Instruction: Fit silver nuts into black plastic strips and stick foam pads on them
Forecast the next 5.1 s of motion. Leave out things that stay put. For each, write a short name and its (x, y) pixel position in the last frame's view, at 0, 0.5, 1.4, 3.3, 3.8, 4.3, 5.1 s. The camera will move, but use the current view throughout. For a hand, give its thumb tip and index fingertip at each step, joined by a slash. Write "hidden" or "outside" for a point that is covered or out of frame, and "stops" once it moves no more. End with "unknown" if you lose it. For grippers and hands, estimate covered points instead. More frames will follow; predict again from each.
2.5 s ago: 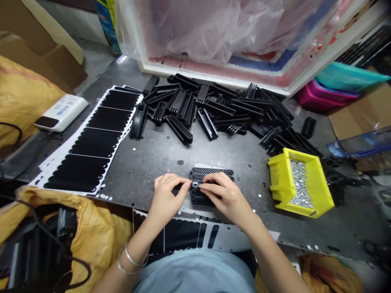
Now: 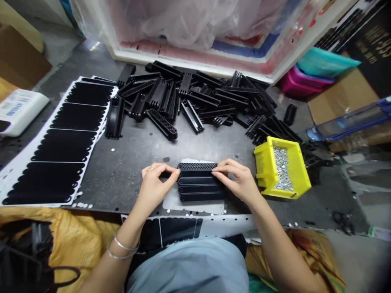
bunch of black plastic strips: (200, 181) (200, 181) (200, 181) (65, 265) hidden hidden hidden
black plastic strip: hidden hidden hidden hidden hidden (181, 183) (211, 204)
black plastic strip: (162, 124) (162, 124) (162, 124) (162, 124) (156, 118) (177, 175) (200, 189)
black plastic strip: hidden hidden hidden hidden hidden (174, 152) (205, 163)
black foam pad: (198, 228) (198, 228) (192, 166) hidden hidden hidden hidden
left hand: (178, 171)/(177, 176) (178, 174)/(177, 176) (175, 161)/(180, 163) (96, 262)/(65, 237) unknown
right hand: (218, 172)/(213, 173) (221, 178)/(215, 175) (186, 169)/(181, 169) (232, 189)/(219, 183) (149, 134)/(152, 114) (195, 177)/(175, 167) (228, 206)/(226, 190)

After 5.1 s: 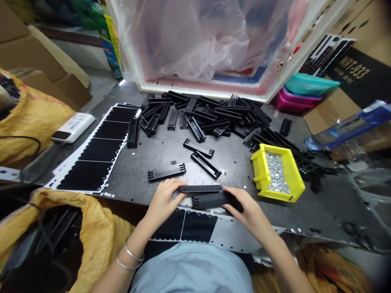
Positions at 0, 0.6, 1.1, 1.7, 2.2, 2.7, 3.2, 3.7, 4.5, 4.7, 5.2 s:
black plastic strip: (211, 201) (211, 200) (208, 199) (206, 200) (206, 202) (204, 201) (206, 201) (205, 198) (206, 194) (204, 195) (202, 194)
black plastic strip: (206, 164) (206, 164) (206, 164) (208, 180) (201, 185) (201, 185) (201, 185) (203, 183) (205, 181) (203, 182) (201, 180)
black plastic strip: (166, 173) (166, 173) (166, 173) (166, 173) (163, 173) (199, 179) (199, 179) (202, 177) stops
black plastic strip: (199, 148) (199, 148) (199, 148) (199, 148) (199, 148) (197, 148) (198, 172) (201, 170) stops
pinch of silver nuts: hidden hidden hidden hidden hidden hidden hidden hidden (227, 167) (194, 178) (199, 178)
left hand: (186, 192)/(188, 187) (207, 185)/(215, 178) (204, 201)/(212, 191) (198, 198)/(208, 191) (200, 204)/(208, 195) (195, 204)/(203, 197) (188, 205)/(190, 199) (202, 201)/(196, 170) (200, 198)/(200, 165) (200, 197)/(200, 164) (187, 189)/(191, 178)
right hand: (227, 204)/(223, 188) (223, 204)/(220, 204) (226, 193)/(224, 195) (221, 181)/(220, 181) (181, 172)/(175, 169) (206, 159)/(203, 159) (209, 173)/(205, 174) (269, 183)/(262, 175) (230, 167)/(224, 166) (197, 183)/(192, 175) (253, 167)/(250, 165)

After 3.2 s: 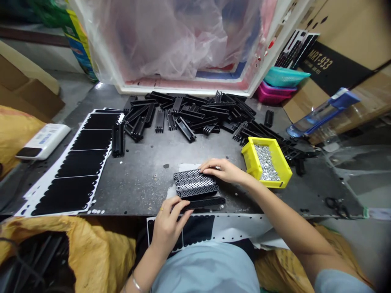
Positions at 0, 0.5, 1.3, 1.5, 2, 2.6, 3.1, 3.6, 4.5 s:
pinch of silver nuts: hidden hidden (220, 165) (190, 181) (194, 181) stops
left hand: (187, 209)/(188, 202) (200, 202)/(190, 172) (198, 199)/(194, 166) (197, 199)/(193, 166) (184, 192)/(186, 180) (175, 176)/(179, 174) (175, 180)/(183, 172) (174, 184)/(185, 171) (175, 185)/(182, 172)
right hand: (204, 172)/(199, 174) (261, 175)/(254, 167) (223, 164)/(217, 164) (193, 185)/(187, 178) (245, 161)/(241, 160) (211, 177)/(207, 176) (212, 174)/(207, 169) (210, 174)/(206, 170) (211, 176)/(210, 177)

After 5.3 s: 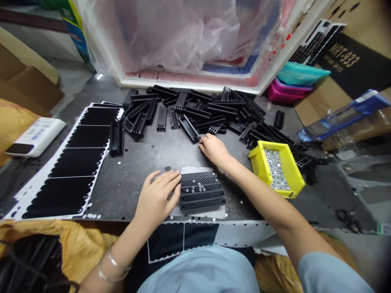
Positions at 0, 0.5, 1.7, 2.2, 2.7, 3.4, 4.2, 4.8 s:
left hand: (178, 186)/(183, 179) (184, 177)/(185, 177) (182, 193)/(190, 185) (180, 191)/(187, 185) (177, 201)/(186, 186) (183, 203)/(189, 186) (178, 199)/(189, 184) (175, 197)/(188, 185)
right hand: (203, 145)/(202, 147) (275, 175)/(273, 173) (214, 184)/(206, 181) (221, 191)/(217, 188) (223, 193)/(217, 188) (228, 200)/(225, 194) (216, 197)/(213, 195) (185, 212)/(185, 208)

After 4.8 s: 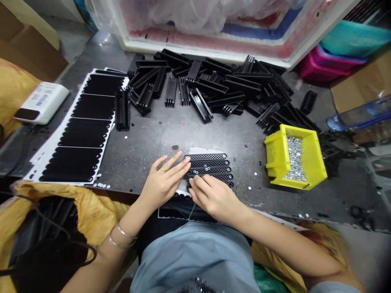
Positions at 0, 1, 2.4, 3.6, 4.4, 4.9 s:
white backing sheet of black foam pads: (205, 213) (205, 213) (205, 213) (205, 213) (205, 213) (227, 219)
pinch of silver nuts: (204, 168) (204, 168) (204, 168) (204, 168) (267, 167) hidden
left hand: (180, 175)/(194, 164) (186, 172)/(196, 168) (185, 182)/(196, 174) (189, 190)/(197, 172) (248, 215)/(259, 193) (222, 209)/(223, 212)
right hand: (190, 191)/(190, 187) (234, 193)/(227, 185) (231, 194)/(229, 185) (190, 201)/(191, 196) (290, 163)/(271, 151) (233, 217)/(226, 207)

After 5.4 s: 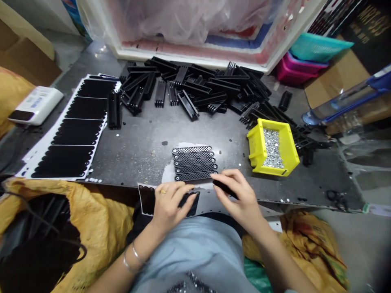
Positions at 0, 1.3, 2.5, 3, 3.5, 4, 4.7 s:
white backing sheet of black foam pads: (202, 201) (201, 206) (201, 206) (201, 206) (201, 206) (197, 205) (192, 197)
black foam pad: (225, 189) (195, 177) stops
black foam pad: hidden hidden (198, 202) (198, 202) (198, 202) (192, 201) (190, 165)
left hand: (189, 191)/(190, 187) (174, 179)/(172, 181) (173, 170)/(176, 173) (176, 170)/(176, 175) (175, 170)/(174, 174) (180, 191)/(183, 198) (171, 163)/(174, 165)
right hand: (217, 190)/(212, 178) (218, 178)/(211, 171) (181, 176)/(179, 175) (189, 177)/(186, 173) (213, 167)/(207, 164) (194, 218)/(188, 213) (184, 167)/(179, 167)

